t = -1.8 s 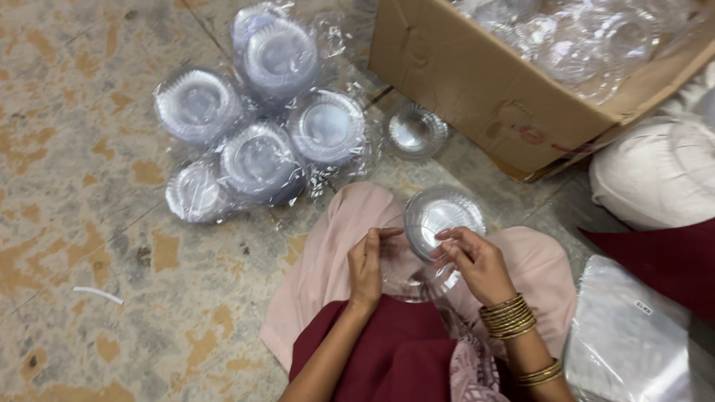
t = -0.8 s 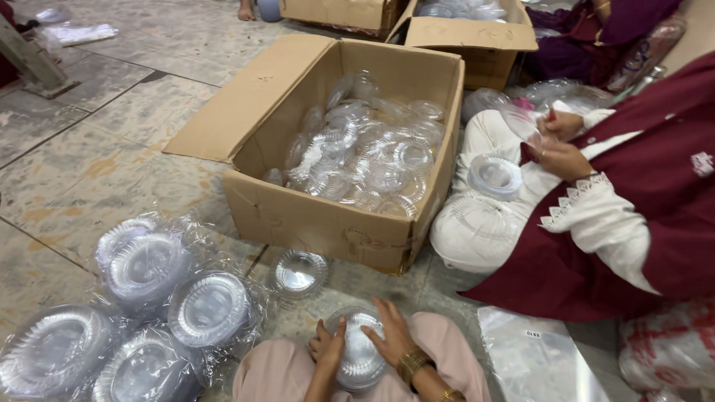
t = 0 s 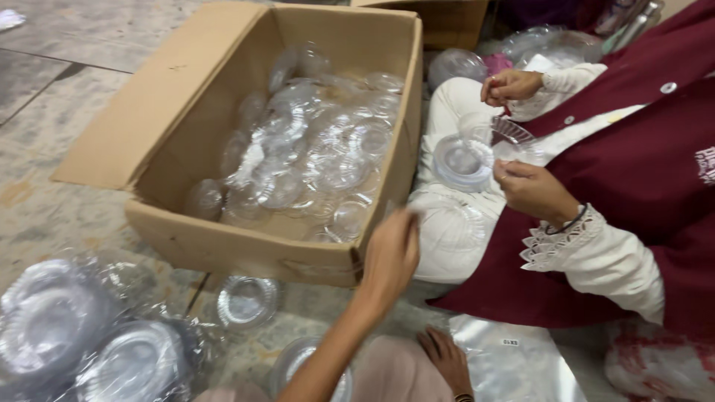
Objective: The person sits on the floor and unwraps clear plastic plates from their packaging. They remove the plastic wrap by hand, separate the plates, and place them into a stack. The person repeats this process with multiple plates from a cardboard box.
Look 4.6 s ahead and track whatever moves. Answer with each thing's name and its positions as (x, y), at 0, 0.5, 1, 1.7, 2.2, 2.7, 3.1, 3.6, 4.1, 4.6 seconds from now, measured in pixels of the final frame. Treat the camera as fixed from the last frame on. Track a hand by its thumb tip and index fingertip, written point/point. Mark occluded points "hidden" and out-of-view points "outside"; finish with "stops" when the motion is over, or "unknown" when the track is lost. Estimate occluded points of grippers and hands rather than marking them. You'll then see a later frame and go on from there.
smaller stack of clear plastic plates: (464, 162) (459, 166) (452, 139) outside outside outside outside outside outside outside
left hand: (411, 229)/(412, 223) (450, 156)/(437, 162) (440, 136)/(425, 134) outside/(298, 392) outside/(321, 394) outside outside outside outside outside
right hand: (421, 347)/(414, 320) (418, 348)/(411, 325) (418, 351)/(409, 326) (434, 328)/(428, 323) (403, 400)/(407, 376) (436, 335)/(434, 326) (354, 349)/(356, 329) (334, 341)/(340, 319) (391, 323)/(391, 317) outside/(304, 389)

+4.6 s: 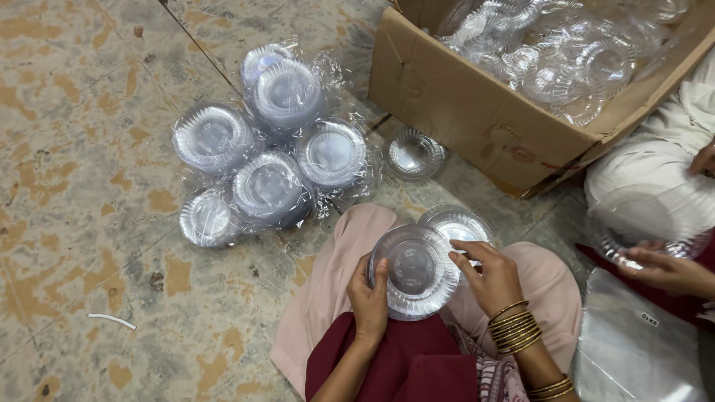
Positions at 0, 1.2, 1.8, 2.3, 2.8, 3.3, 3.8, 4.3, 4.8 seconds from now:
smaller stack of clear plastic plates: (413, 271) (391, 262) (443, 277) (516, 264) (509, 262) hidden hidden hidden hidden
left hand: (384, 259)/(385, 253) (358, 261)/(364, 255) (413, 256)/(418, 250) (414, 241)/(422, 236) (414, 238)/(418, 234) (409, 241)/(415, 239) (408, 243)/(414, 240) (414, 240)/(418, 235) (414, 236)/(418, 231)
right hand: (454, 256)/(453, 244) (538, 235)/(526, 246) (470, 272)/(464, 256) (531, 270)/(529, 260) (531, 271)/(527, 260) (539, 266)/(536, 261) (522, 267)/(517, 263) (516, 251)/(520, 246) (481, 250)/(492, 243)

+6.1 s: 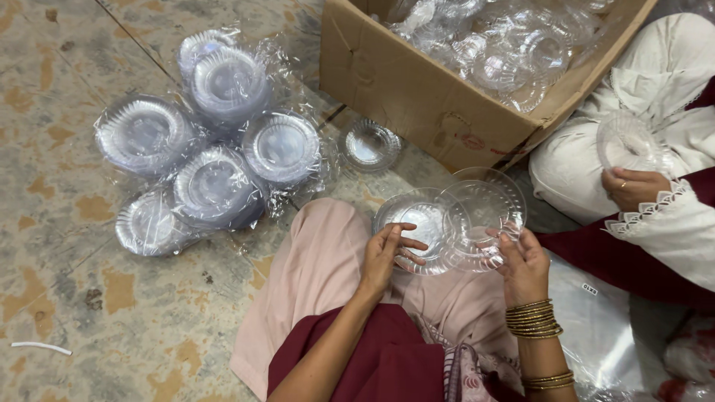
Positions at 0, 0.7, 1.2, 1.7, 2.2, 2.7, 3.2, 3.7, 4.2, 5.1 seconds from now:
clear plastic plate: (430, 231) (434, 216) (460, 211) (506, 221) (532, 223) (550, 225) (564, 227) (553, 228) (543, 232) (458, 232)
clear plastic plate: (480, 218) (509, 268) (496, 274) (496, 274) (496, 274) (496, 274) (496, 274) (496, 274) (496, 274) hidden
clear plastic plate: hidden hidden hidden hidden hidden (410, 227) (413, 174) (413, 181) (414, 206) (413, 226)
left hand: (396, 226)/(414, 227) (378, 212)/(416, 206) (392, 209)/(432, 200) (448, 242)/(460, 228) (391, 226)/(381, 210) (384, 216)/(379, 210) (364, 186)/(365, 186) (370, 188)/(372, 189) (376, 203)/(379, 204) (401, 216)/(411, 220)
right hand: (505, 234)/(502, 224) (542, 278)/(534, 266) (541, 271)/(551, 263) (533, 248)/(535, 231) (549, 252)/(560, 237) (561, 258)/(573, 244) (572, 259)/(582, 253) (571, 257)/(574, 243) (564, 260)/(568, 242) (488, 246)/(481, 230)

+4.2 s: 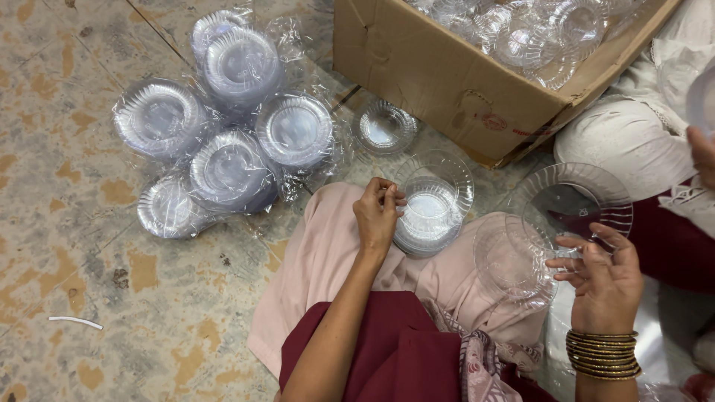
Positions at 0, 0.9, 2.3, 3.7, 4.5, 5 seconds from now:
clear plastic plate: (567, 217) (476, 216) outside (676, 204) (537, 224) (567, 220)
clear plastic plate: (430, 190) (429, 211) (432, 185) (502, 203) hidden hidden
left hand: (392, 186)/(394, 187) (417, 200)/(427, 204) (403, 198)/(410, 194) (448, 216)/(462, 179) (475, 189)/(487, 197) (374, 173)/(375, 166)
right hand: (590, 246)/(596, 227) (508, 231)/(500, 214) (678, 243)/outside (667, 250)/(690, 242) (551, 256)/(561, 238) (570, 253)/(589, 244)

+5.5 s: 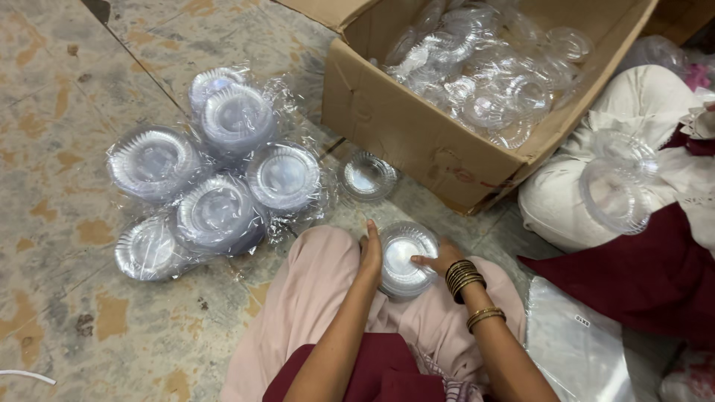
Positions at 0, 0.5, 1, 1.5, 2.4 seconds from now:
stack of clear plastic plates: (406, 259) (429, 255) (473, 329) (473, 331) (470, 325)
left hand: (369, 218)/(365, 233) (385, 226)/(409, 233) (461, 325)/(447, 285) (462, 323)/(440, 280) (454, 311)/(430, 278)
right hand: (407, 258)/(440, 234) (430, 266)/(451, 223) (486, 331)/(507, 287) (504, 302)/(510, 292) (492, 288)/(492, 280)

